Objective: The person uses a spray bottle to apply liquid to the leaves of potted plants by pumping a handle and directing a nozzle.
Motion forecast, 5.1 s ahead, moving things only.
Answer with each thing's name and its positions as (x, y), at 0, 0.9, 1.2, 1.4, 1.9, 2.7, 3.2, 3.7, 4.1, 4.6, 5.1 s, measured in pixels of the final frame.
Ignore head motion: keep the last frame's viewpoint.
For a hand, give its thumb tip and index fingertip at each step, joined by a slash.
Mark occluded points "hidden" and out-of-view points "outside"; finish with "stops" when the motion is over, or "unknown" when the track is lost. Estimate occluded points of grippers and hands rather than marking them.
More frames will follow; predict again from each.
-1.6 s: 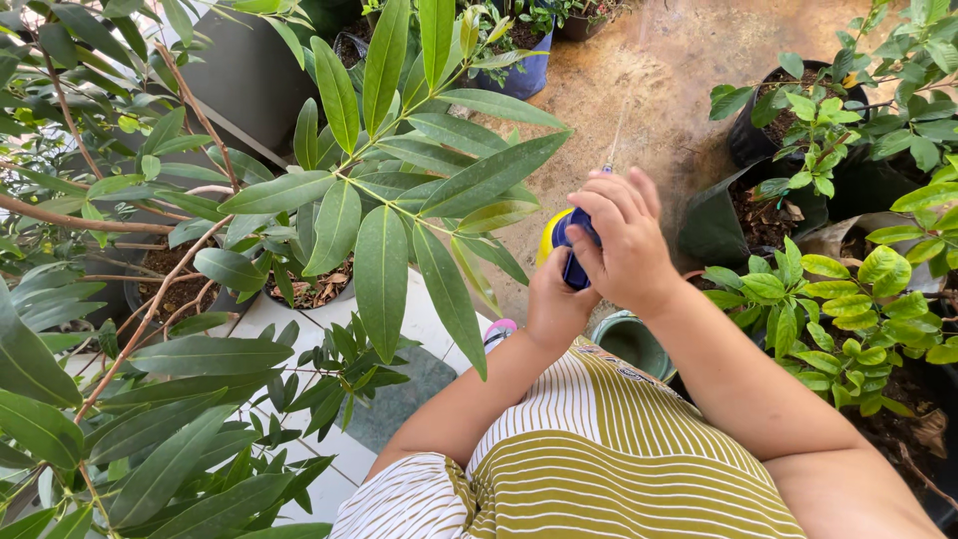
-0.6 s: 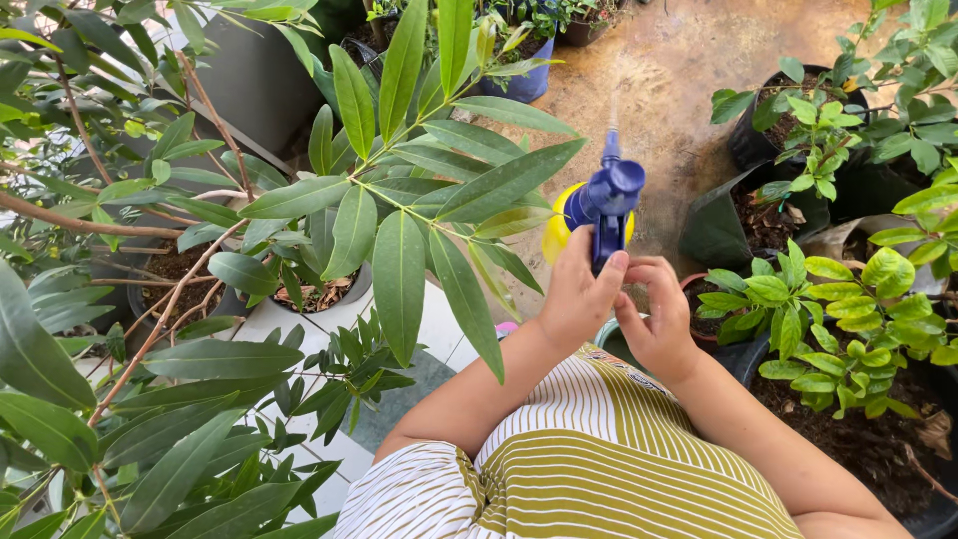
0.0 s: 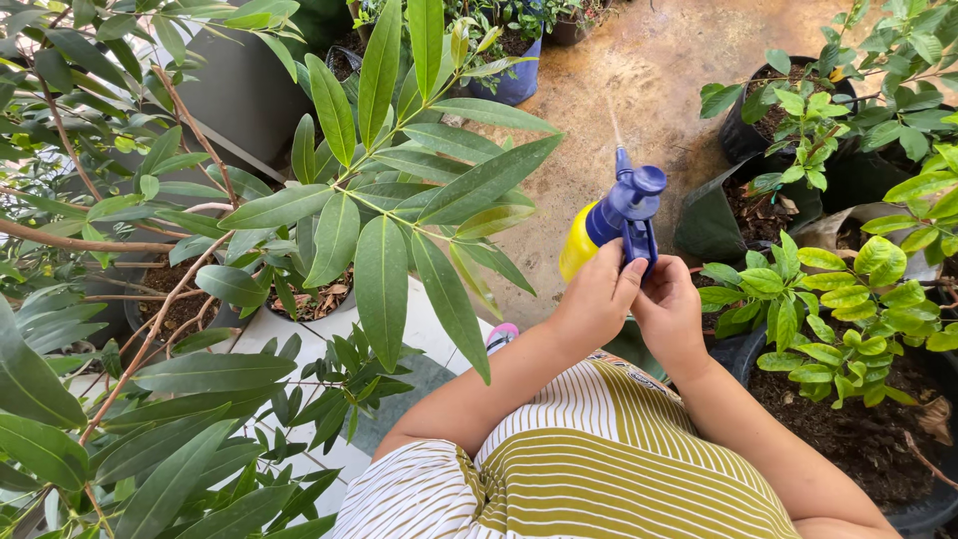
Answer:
yellow and blue pump spray bottle: (611, 229) (637, 234) (628, 237) (623, 243) (635, 245) (645, 244) (642, 240) (654, 235) (705, 238) (750, 290) (716, 320)
left hand: (642, 262)/(633, 255) (654, 270)/(633, 259) (650, 278)/(633, 243) (643, 281)/(633, 253) (665, 298)/(647, 252) (656, 284)/(647, 219) (652, 278)/(641, 208) (649, 274)/(641, 228) (664, 277)/(676, 250) (700, 319)/(714, 289) (705, 343)/(689, 331)
right hand: (625, 282)/(640, 266) (634, 286)/(643, 267) (622, 292)/(630, 271) (619, 295)/(623, 271) (641, 285)/(649, 264) (637, 285)/(646, 268) (634, 280)/(642, 269) (647, 267)/(663, 258) (655, 277)/(679, 255) (691, 313)/(710, 294) (706, 352)/(727, 335)

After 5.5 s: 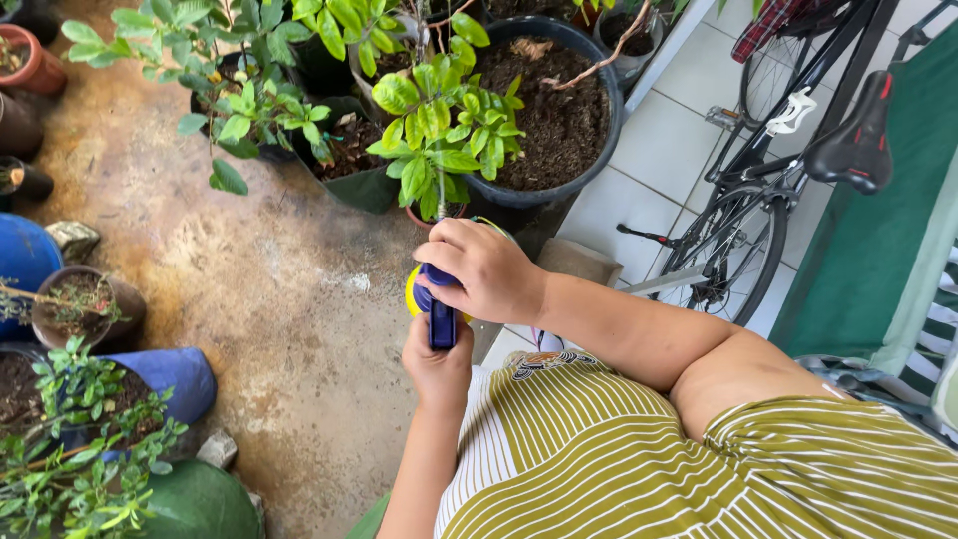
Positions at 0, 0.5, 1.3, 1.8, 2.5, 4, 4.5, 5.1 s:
yellow and blue pump spray bottle: (437, 293) (480, 267) (504, 233) (515, 223) (533, 232) (530, 246) (509, 253) (530, 244)
left hand: (463, 322)/(453, 324) (494, 293)/(483, 294) (510, 264)/(498, 268) (533, 270)/(518, 245) (544, 292)/(530, 256) (549, 304)/(537, 259) (538, 300)/(523, 266) (548, 297)/(534, 250)
right hand: (425, 286)/(418, 257) (468, 249)/(464, 228) (553, 239)/(572, 191) (511, 273)/(521, 247) (529, 273)/(537, 250) (543, 268)/(556, 260) (531, 270)/(539, 260) (540, 265)/(552, 256)

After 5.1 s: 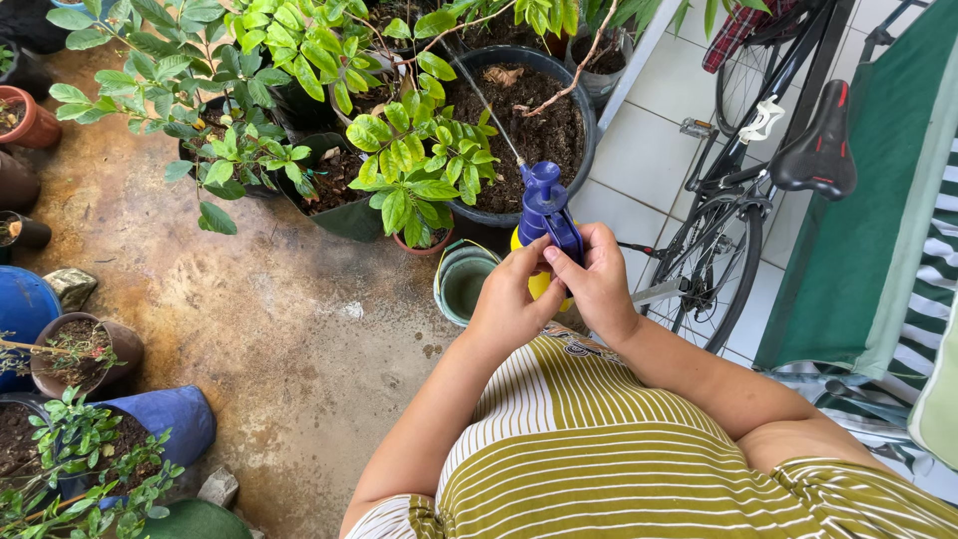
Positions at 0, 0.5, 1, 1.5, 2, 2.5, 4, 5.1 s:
yellow and blue pump spray bottle: (543, 229) (554, 228) (547, 244) (516, 265) (503, 289) (493, 267) (427, 285) (401, 297)
left hand: (561, 282)/(547, 235) (570, 287)/(553, 226) (549, 270)/(538, 235) (531, 271)/(506, 263) (508, 291)/(505, 295) (509, 293)/(505, 290) (474, 292)/(455, 297) (446, 297)/(435, 312)
right hand: (553, 250)/(565, 242) (564, 250)/(572, 235) (557, 265)/(546, 250) (535, 278)/(526, 274) (531, 258)/(532, 238) (470, 249)/(476, 227) (403, 252)/(390, 240) (381, 255)/(368, 250)

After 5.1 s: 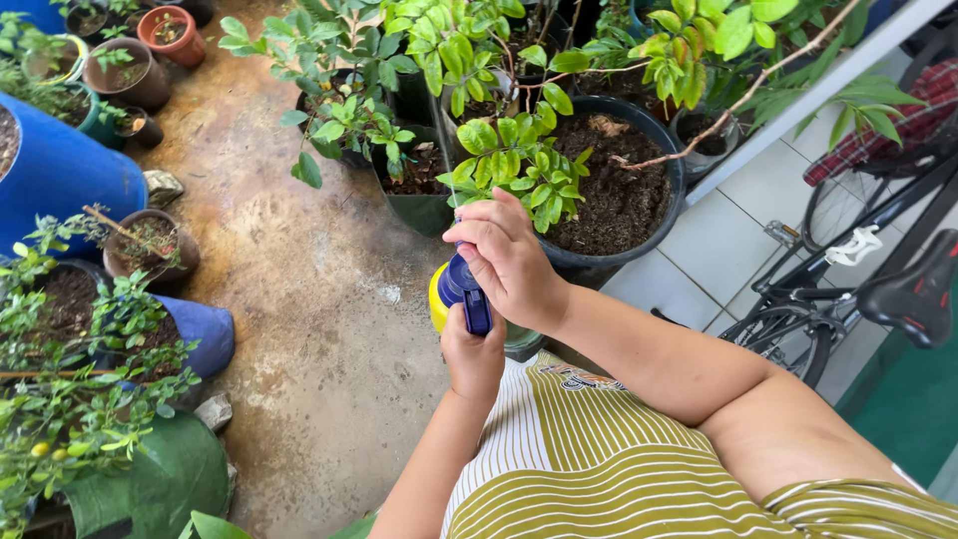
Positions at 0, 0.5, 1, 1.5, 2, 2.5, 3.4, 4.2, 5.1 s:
yellow and blue pump spray bottle: (460, 292) (451, 280) (420, 259) (436, 251) (441, 255) (414, 261) (434, 202) (444, 199) (439, 206)
left hand: (496, 307)/(482, 318) (505, 308)/(480, 295) (460, 274)/(443, 279) (480, 267)/(456, 269) (481, 264)/(464, 268) (473, 272)/(448, 274) (436, 284)/(391, 265) (472, 256)/(416, 239) (482, 268)/(427, 244)
right hand: (461, 247)/(452, 238) (450, 270)/(438, 265) (485, 310)/(477, 246) (514, 310)/(496, 271) (503, 286)/(475, 261) (439, 297)/(442, 263) (463, 226)/(470, 214) (482, 213)/(482, 200) (469, 223)/(475, 210)

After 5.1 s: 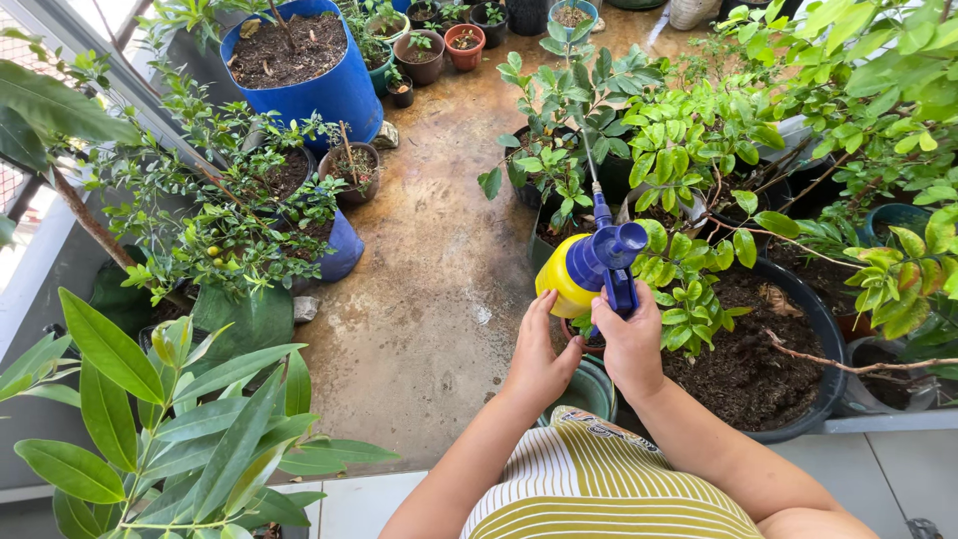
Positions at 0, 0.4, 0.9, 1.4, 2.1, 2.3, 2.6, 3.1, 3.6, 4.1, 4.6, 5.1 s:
yellow and blue pump spray bottle: (582, 271) (574, 272) (585, 271) (588, 271) (579, 271) (569, 274) (558, 275) (546, 282) (543, 287) (545, 290) stops
left hand: (579, 342)/(550, 292) (571, 339)/(540, 295) (573, 342)/(549, 289) (574, 345)/(556, 292) (566, 340)/(543, 287) (563, 332)/(538, 284) (557, 329)/(531, 283) (550, 329)/(519, 285) (543, 332)/(515, 289) (546, 335)/(518, 291) stops
right hand: (598, 300)/(610, 294) (589, 303)/(599, 297) (589, 300)/(600, 297) (591, 301)/(604, 295) (586, 303)/(598, 297) (580, 308)/(591, 301) (573, 312)/(582, 300) (563, 316)/(568, 298) (562, 321)/(566, 300) (563, 324)/(568, 305) stops

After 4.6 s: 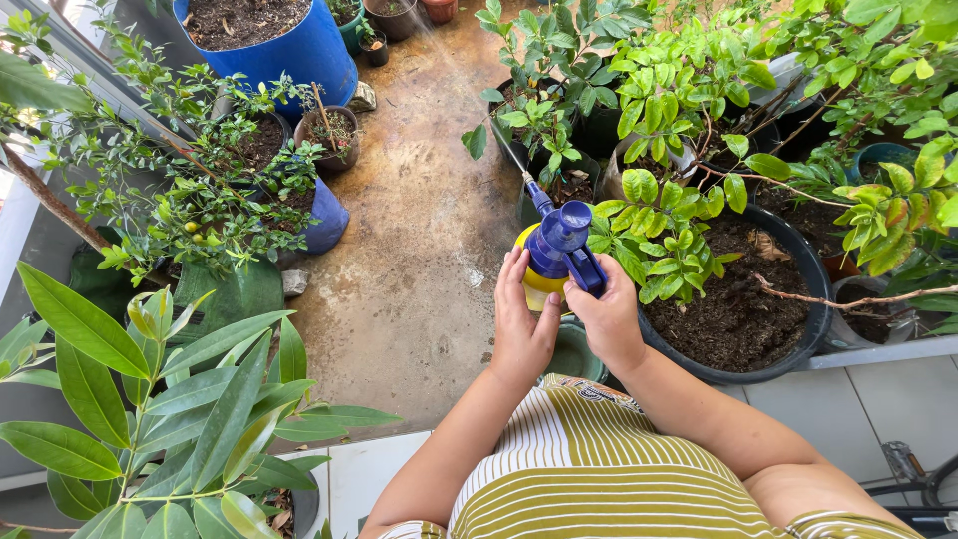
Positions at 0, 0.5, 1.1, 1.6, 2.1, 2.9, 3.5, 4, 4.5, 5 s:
yellow and blue pump spray bottle: (549, 252) (551, 253) (552, 255) (552, 255) (552, 259) (555, 253) (551, 250) (554, 249) (562, 253) (571, 253)
left hand: (553, 297)/(523, 254) (556, 296)/(524, 254) (558, 296)/(525, 254) (559, 298)/(524, 255) (558, 300)/(523, 259) (562, 302)/(529, 251) (561, 306)/(525, 252) (562, 304)/(527, 251) (570, 306)/(534, 250) (577, 313)/(543, 251)
right hand: (569, 285)/(574, 267) (568, 281)/(574, 265) (569, 283)/(574, 269) (567, 284)/(572, 270) (564, 284)/(569, 270) (571, 287)/(579, 268) (574, 292)/(577, 265) (575, 286)/(580, 264) (579, 286)/(587, 270) (585, 286)/(595, 265)

